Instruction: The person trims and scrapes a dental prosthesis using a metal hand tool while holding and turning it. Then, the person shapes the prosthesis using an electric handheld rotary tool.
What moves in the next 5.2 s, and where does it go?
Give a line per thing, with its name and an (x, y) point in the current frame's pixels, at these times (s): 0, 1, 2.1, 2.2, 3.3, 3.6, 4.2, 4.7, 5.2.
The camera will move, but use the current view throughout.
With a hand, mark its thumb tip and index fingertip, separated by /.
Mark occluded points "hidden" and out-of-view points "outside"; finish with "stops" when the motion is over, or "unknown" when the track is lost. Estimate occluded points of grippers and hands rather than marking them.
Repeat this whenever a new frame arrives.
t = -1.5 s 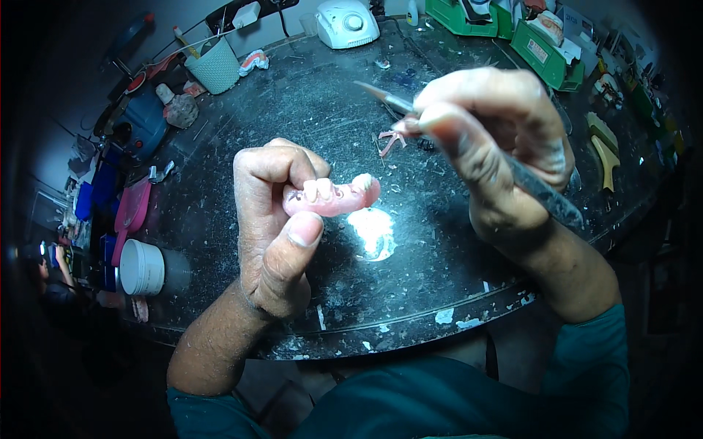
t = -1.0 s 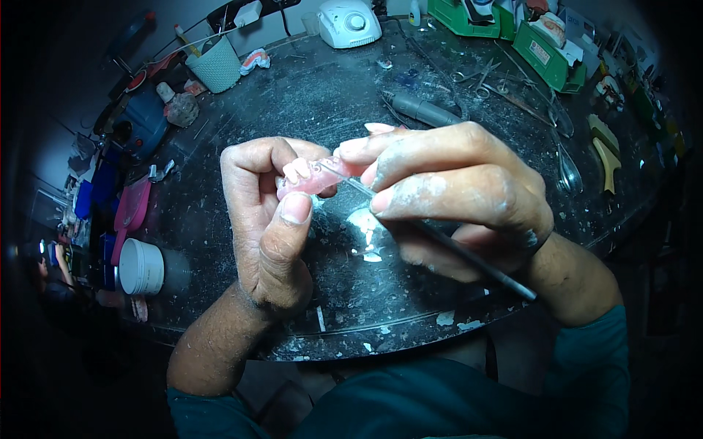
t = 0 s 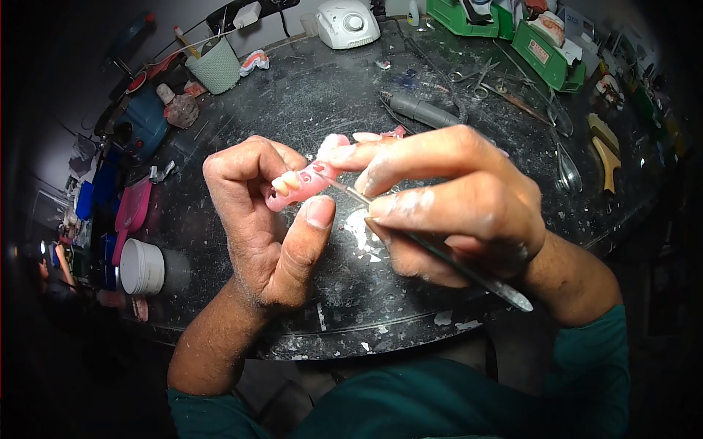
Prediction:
pink partial denture: (308, 178) (319, 158) (317, 172) (317, 171) (304, 194) (309, 191) (315, 181) (328, 173) (323, 179)
metal scalpel: (423, 241) (433, 231) (431, 215) (430, 216) (423, 247) (427, 252) (426, 232) (422, 231) (419, 242)
left hand: (318, 205)/(279, 161) (335, 190)/(293, 167) (341, 179)/(304, 154) (342, 179)/(304, 154) (321, 209)/(311, 178) (329, 197)/(310, 175) (330, 187)/(316, 170) (318, 200)/(322, 165) (316, 204)/(315, 167)
right hand: (374, 229)/(381, 203) (367, 214)/(374, 197) (375, 189)/(379, 162) (376, 189)/(379, 162) (368, 226)/(375, 206) (375, 234)/(369, 209) (376, 216)/(381, 216) (377, 214)/(384, 182) (362, 215)/(376, 196)

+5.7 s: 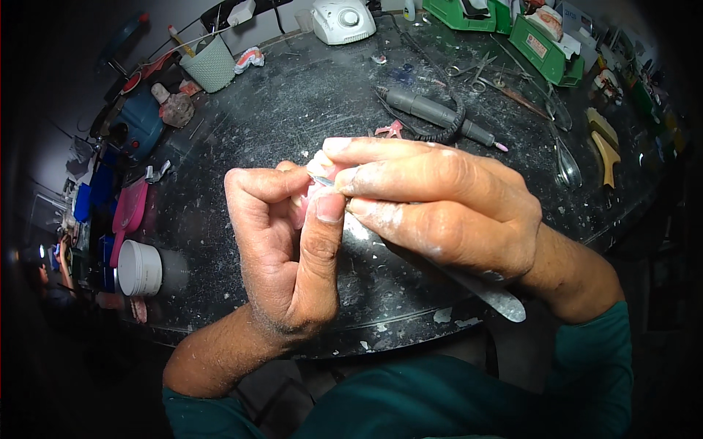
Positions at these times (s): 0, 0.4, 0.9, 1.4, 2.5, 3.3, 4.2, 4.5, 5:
metal scalpel: (425, 259) (478, 310) (423, 219) (423, 252) (422, 251) (428, 250) (419, 220) (416, 215) (418, 242)
left hand: (325, 209)/(313, 180) (332, 196)/(310, 167) (329, 189)/(315, 164) (323, 201)/(300, 156) (330, 204)/(303, 160) (323, 196)/(307, 166) (321, 189)/(322, 166) (330, 183)/(320, 163) (318, 195)/(300, 152)
right hand: (365, 224)/(371, 210) (364, 216)/(382, 223) (382, 208)/(387, 211) (369, 231)/(363, 204) (367, 234)/(355, 207) (358, 215)/(360, 197) (365, 211)/(374, 207) (372, 207)/(385, 202) (362, 226)/(360, 202)

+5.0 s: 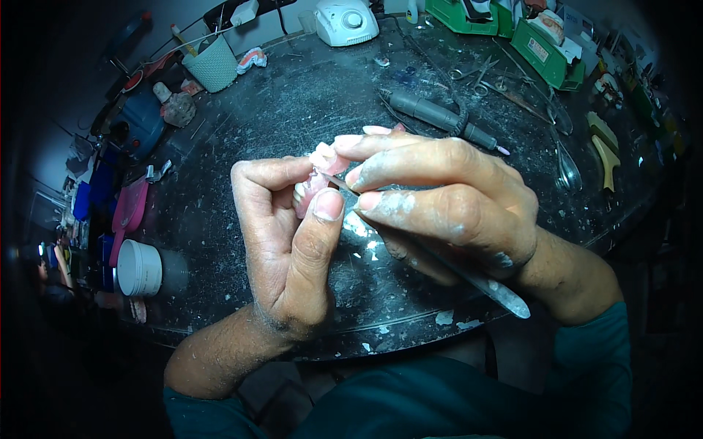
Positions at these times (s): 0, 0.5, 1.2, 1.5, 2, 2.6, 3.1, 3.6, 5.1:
metal scalpel: (424, 245) (426, 248) (467, 288) (465, 285) (429, 245) (435, 260) (441, 261) (428, 247) (433, 252)
left hand: (324, 197)/(306, 154) (330, 201)/(306, 159) (316, 201)/(310, 171) (326, 193)/(310, 162) (327, 193)/(307, 157) (332, 195)/(313, 166) (323, 194)/(318, 165) (327, 193)/(312, 158) (329, 194)/(324, 167)
right hand: (367, 229)/(368, 205) (367, 227)/(369, 207) (360, 223)/(372, 216) (365, 217)/(382, 211) (361, 215)/(367, 198) (366, 221)/(366, 202) (363, 219)/(369, 203) (358, 212)/(364, 195) (362, 209)/(361, 195)

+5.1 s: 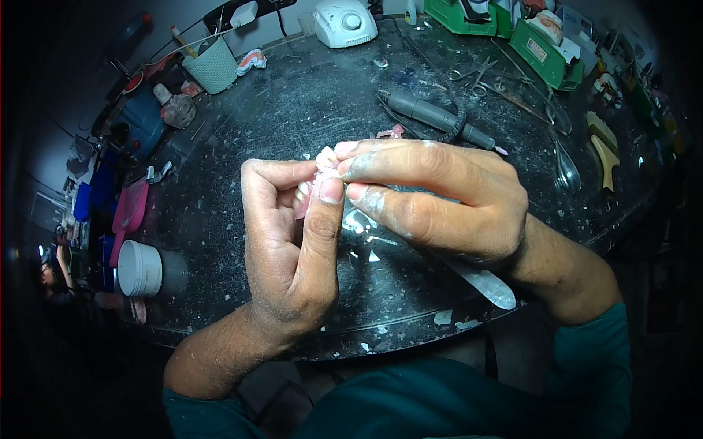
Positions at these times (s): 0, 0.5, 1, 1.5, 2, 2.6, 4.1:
pink partial denture: (320, 176) (320, 174) (321, 178) (329, 174) (323, 169) (318, 156) (321, 153)
metal scalpel: (431, 252) (434, 258) (449, 277) (434, 227) (422, 244) (424, 232) (438, 215)
left hand: (327, 195)/(322, 168) (325, 192)/(324, 166) (332, 178)/(325, 164) (313, 174)/(310, 158) (306, 191)/(304, 153) (292, 190)/(308, 150) (323, 176)/(288, 95)
right hand: (360, 210)/(359, 196) (362, 219)/(360, 206) (365, 204)/(379, 206) (366, 195)/(363, 172) (367, 213)/(364, 194) (376, 201)/(373, 185) (386, 180)/(388, 153)

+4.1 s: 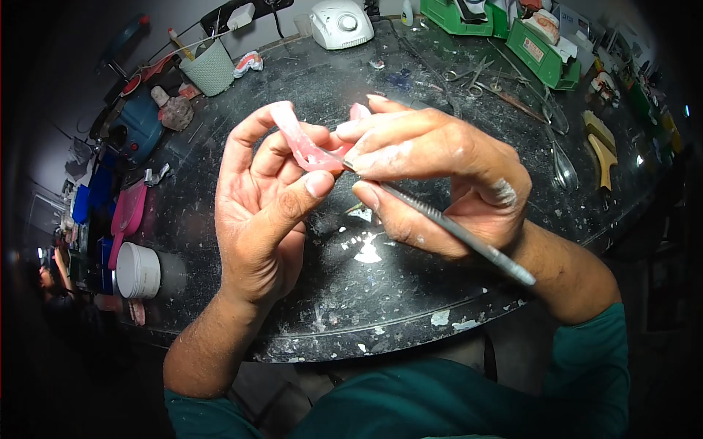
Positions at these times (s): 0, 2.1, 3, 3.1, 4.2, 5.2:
pink partial denture: (315, 155) (309, 155) (303, 145) (303, 145) (308, 153) (309, 155)
metal scalpel: (431, 214) (425, 215) (427, 198) (427, 198) (434, 198) (435, 195)
left hand: (317, 177)/(283, 97) (320, 179)/(270, 101) (304, 170)/(257, 101) (305, 170)/(257, 102) (314, 181)/(256, 121) (316, 183)/(254, 124)
right hand: (379, 181)/(379, 153) (363, 202)/(360, 182) (375, 177)/(365, 159) (375, 176)/(365, 159) (368, 180)/(378, 166) (365, 189)/(367, 169)

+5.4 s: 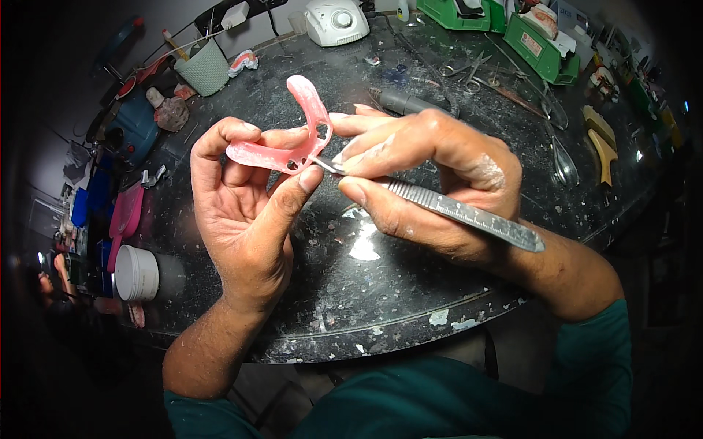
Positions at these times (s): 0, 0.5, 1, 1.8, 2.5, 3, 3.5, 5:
pink partial denture: (301, 151) (300, 151) (298, 150) (301, 153) (306, 156) (309, 156) (290, 164) (320, 146)
metal scalpel: (428, 200) (428, 194) (426, 196) (422, 198) (424, 213) (427, 208) (401, 237) (417, 175)
right hand: (357, 193)/(357, 170) (364, 184)/(358, 162) (357, 197)/(355, 171) (358, 193)/(353, 168) (350, 204)/(356, 188) (348, 212)/(345, 185) (353, 220)/(340, 202) (352, 186)/(350, 153)

